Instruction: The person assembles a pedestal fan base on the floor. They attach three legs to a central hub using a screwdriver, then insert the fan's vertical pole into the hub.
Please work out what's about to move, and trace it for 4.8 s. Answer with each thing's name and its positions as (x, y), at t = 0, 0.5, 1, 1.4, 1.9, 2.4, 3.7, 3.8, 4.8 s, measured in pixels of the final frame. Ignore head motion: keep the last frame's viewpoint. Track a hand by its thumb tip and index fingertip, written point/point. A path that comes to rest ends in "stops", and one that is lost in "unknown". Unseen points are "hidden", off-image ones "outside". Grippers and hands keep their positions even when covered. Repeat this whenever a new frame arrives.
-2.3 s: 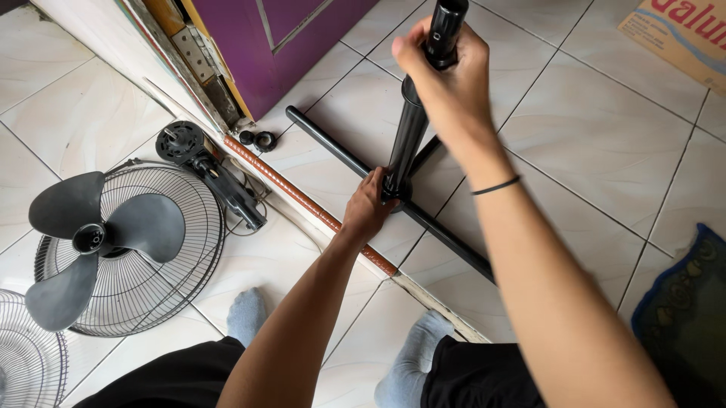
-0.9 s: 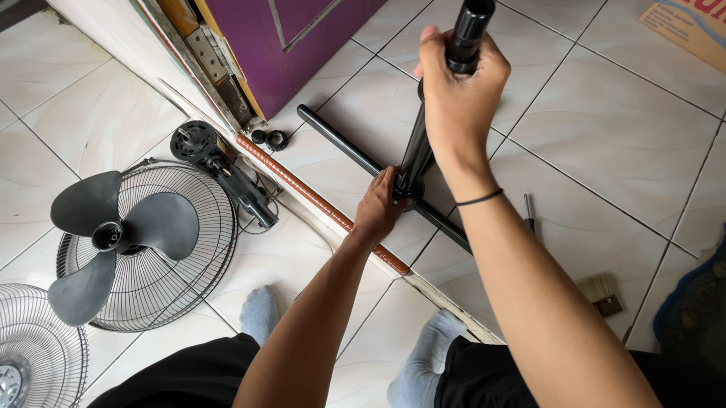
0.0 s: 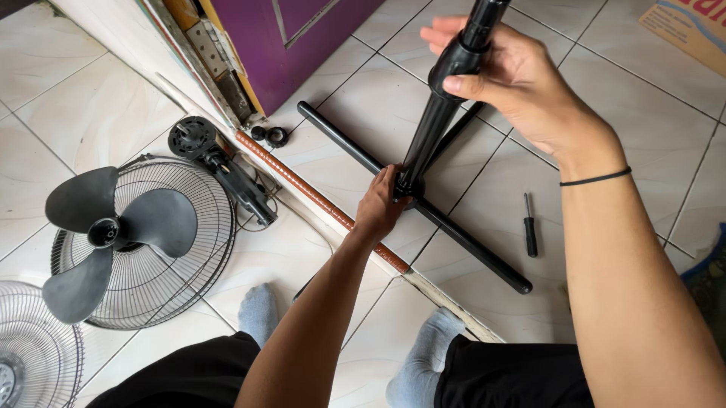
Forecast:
left hand: (410, 198)/(400, 167) (409, 200)/(401, 170) (408, 199)/(402, 171) (409, 201)/(401, 170) (407, 200)/(399, 175) (408, 200)/(400, 172) (417, 193)/(397, 167) (419, 185)/(402, 166) (461, 144)/(453, 143)
right hand: (454, 90)/(448, 37) (437, 97)/(440, 35) (449, 90)/(448, 53) (426, 73)/(469, 44) (427, 71)/(471, 59) (424, 78)/(466, 59) (441, 107)/(438, 68) (431, 105)/(434, 71) (434, 28)/(440, 57)

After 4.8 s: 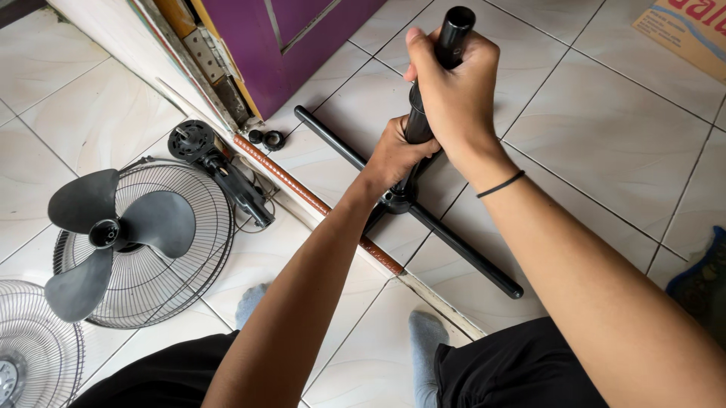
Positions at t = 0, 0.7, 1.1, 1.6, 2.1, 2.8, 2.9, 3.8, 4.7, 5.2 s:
left hand: (444, 144)/(437, 142) (398, 199)/(387, 166) (397, 200)/(386, 166) (396, 202)/(385, 167) (395, 201)/(383, 164) (395, 200)/(383, 164) (396, 201)/(382, 164) (413, 185)/(392, 172) (402, 191)/(391, 171) (401, 191)/(389, 173)
right hand: (410, 32)/(417, 60) (393, 65)/(408, 47) (390, 75)/(396, 70) (398, 92)/(390, 46) (387, 68)/(407, 30) (392, 60)/(421, 23) (411, 63)/(434, 3) (407, 55)/(419, 16) (392, 66)/(398, 74) (388, 91)/(394, 68)

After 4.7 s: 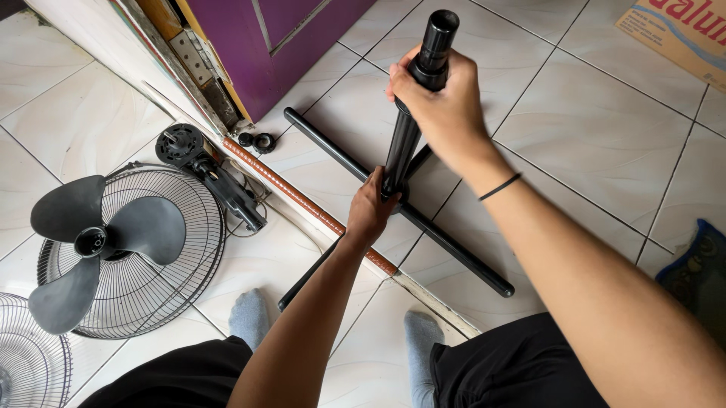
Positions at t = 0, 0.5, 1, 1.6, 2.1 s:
right hand: (389, 70)/(395, 78) (386, 95)/(391, 71) (395, 102)/(427, 81) (397, 108)/(401, 67) (394, 70)/(388, 77)

